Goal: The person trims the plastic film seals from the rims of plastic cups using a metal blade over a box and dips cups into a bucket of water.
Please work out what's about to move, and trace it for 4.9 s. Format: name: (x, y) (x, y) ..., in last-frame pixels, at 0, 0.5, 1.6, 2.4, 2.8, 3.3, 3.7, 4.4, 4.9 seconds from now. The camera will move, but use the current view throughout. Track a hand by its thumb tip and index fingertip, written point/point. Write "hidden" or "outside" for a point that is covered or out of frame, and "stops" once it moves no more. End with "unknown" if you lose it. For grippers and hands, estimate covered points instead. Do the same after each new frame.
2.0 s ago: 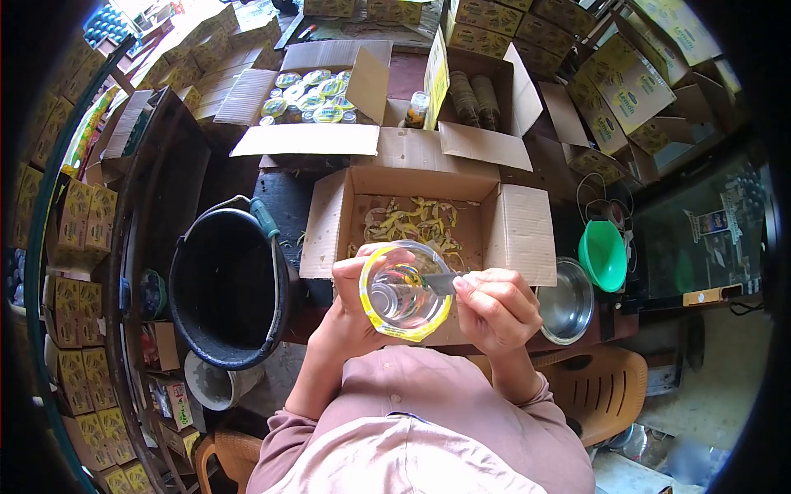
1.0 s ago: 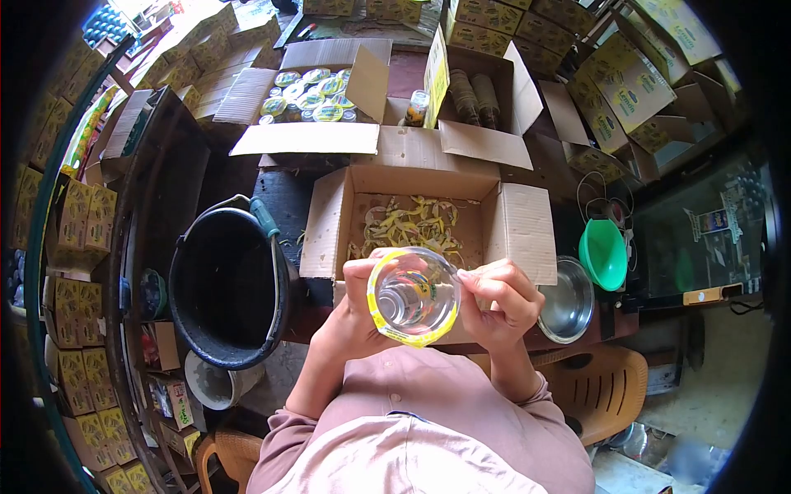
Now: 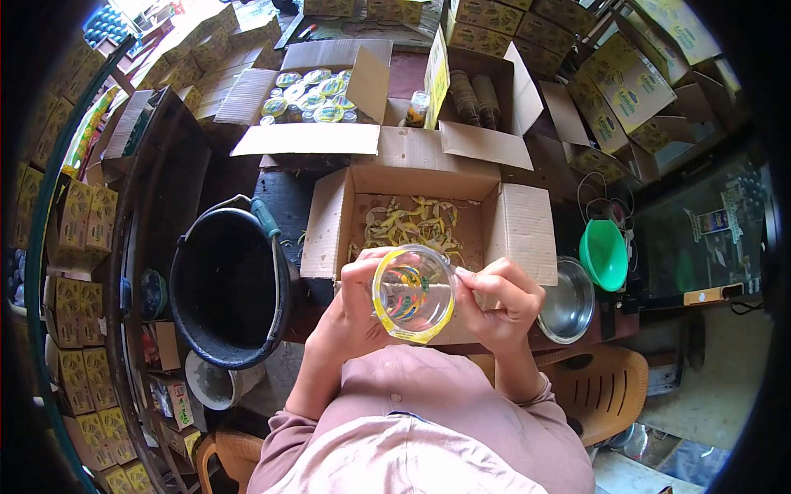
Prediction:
clear plastic cup with yellow rim: (413, 293) (405, 290) (407, 286) (398, 274) (399, 277) (402, 281) (411, 287) stops
left hand: (431, 327)/(392, 267) (427, 326)/(388, 260) (424, 324)/(394, 260) (415, 307)/(381, 240) (419, 307)/(381, 247) (420, 312)/(384, 250) (423, 323)/(398, 253) (417, 319)/(393, 247) (410, 314)/(407, 249)
right hand: (459, 282)/(464, 279) (452, 280)/(460, 279) (451, 270)/(452, 273) (446, 280)/(455, 277) (443, 286)/(455, 287) (445, 279)/(453, 277) (448, 277)/(458, 274) (450, 280)/(460, 281) (450, 272)/(457, 266)

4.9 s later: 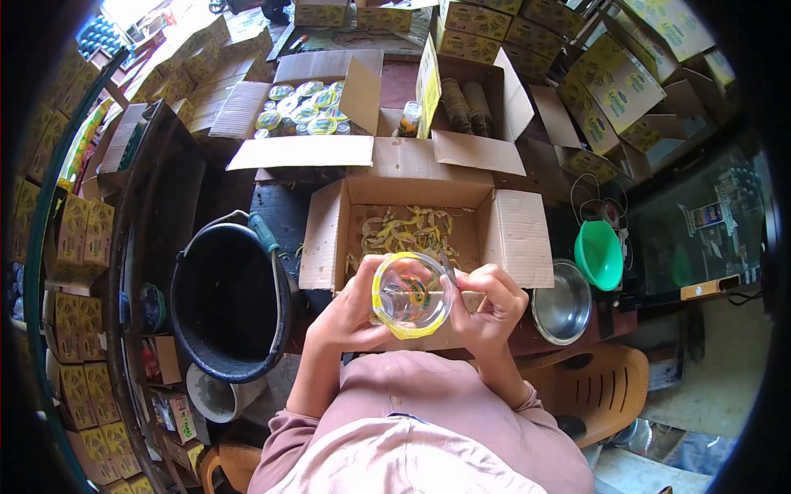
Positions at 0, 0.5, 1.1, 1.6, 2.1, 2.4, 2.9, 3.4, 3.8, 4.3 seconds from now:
clear plastic cup with yellow rim: (412, 295) (405, 282) (406, 291) (402, 290) (401, 295) (400, 291) (391, 283) (396, 291) (403, 298) (404, 299)
left hand: (410, 324)/(405, 261) (424, 317)/(405, 248) (416, 326)/(413, 261) (418, 329)/(410, 258) (414, 333)/(412, 266) (415, 330)/(412, 263) (421, 319)/(403, 252) (419, 325)/(409, 263) (418, 341)/(418, 271) (413, 340)/(410, 266)

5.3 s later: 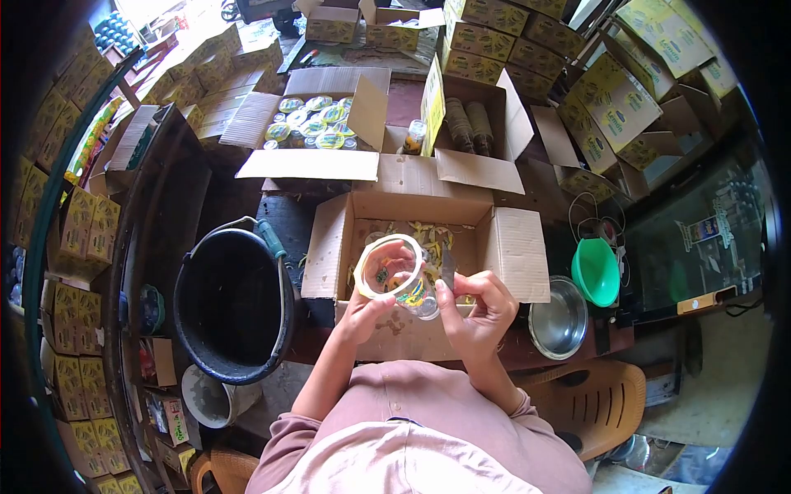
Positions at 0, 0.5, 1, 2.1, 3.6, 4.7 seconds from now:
clear plastic cup with yellow rim: (395, 274) (395, 277) (398, 281) (399, 299) (402, 281) (397, 271)
metal blade: (447, 269) (438, 273) (435, 274) (426, 268) (439, 268) (438, 272)
left hand: (396, 300)/(399, 245) (422, 308)/(403, 250) (421, 313)/(407, 258) (413, 339)/(411, 269) (411, 316)/(403, 255) (418, 307)/(399, 246)
right hand: (441, 287)/(451, 283) (436, 283)/(443, 278) (436, 283)/(442, 278) (431, 285)/(434, 274) (436, 283)/(442, 274) (429, 284)/(440, 282)

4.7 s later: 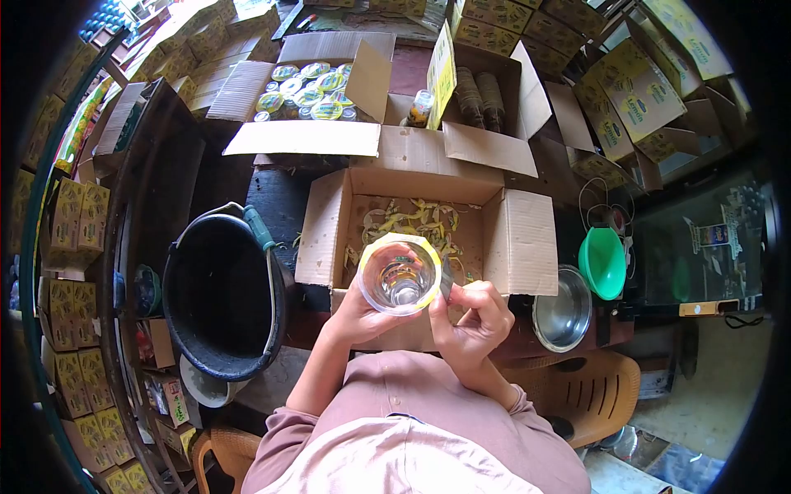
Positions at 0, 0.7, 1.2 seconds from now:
clear plastic cup with yellow rim: (399, 274) (406, 290) (405, 280)
left hand: (421, 316)/(402, 245) (419, 327)/(417, 267) (422, 320)/(401, 248)

